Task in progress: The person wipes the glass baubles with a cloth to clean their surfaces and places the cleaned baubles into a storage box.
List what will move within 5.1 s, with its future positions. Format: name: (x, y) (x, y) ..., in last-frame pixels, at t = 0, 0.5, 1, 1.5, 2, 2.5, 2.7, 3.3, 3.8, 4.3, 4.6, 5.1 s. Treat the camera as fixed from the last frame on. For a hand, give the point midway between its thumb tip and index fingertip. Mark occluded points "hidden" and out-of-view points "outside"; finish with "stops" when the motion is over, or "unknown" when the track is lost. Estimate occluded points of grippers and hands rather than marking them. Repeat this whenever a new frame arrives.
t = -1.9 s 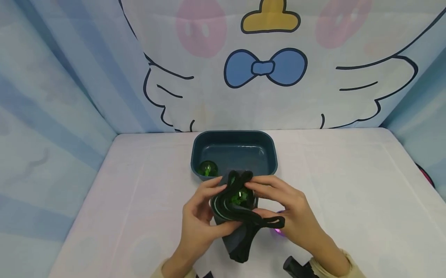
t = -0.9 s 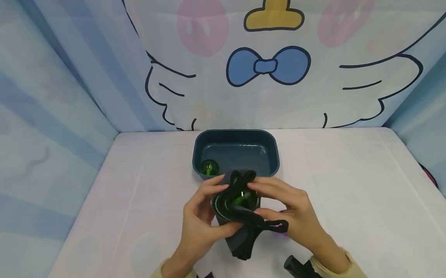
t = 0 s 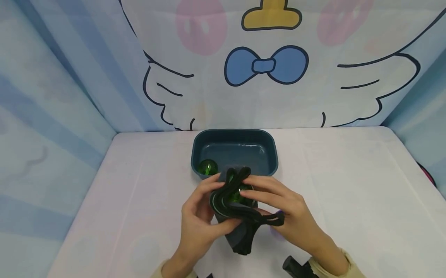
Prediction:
right hand: (248, 201) (249, 195) (245, 202) (249, 195) (245, 194) (248, 200) (249, 194) (248, 193) (251, 197) (250, 199) (247, 199) (248, 191)

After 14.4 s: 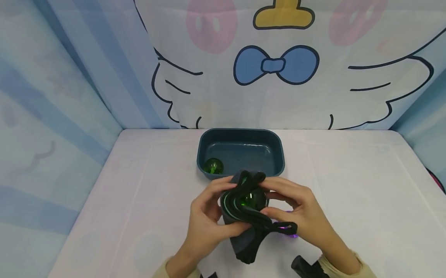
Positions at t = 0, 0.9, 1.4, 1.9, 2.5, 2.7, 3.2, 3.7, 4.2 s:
green glass bauble: (253, 198) (251, 195) (247, 190) (252, 195) (248, 192) stops

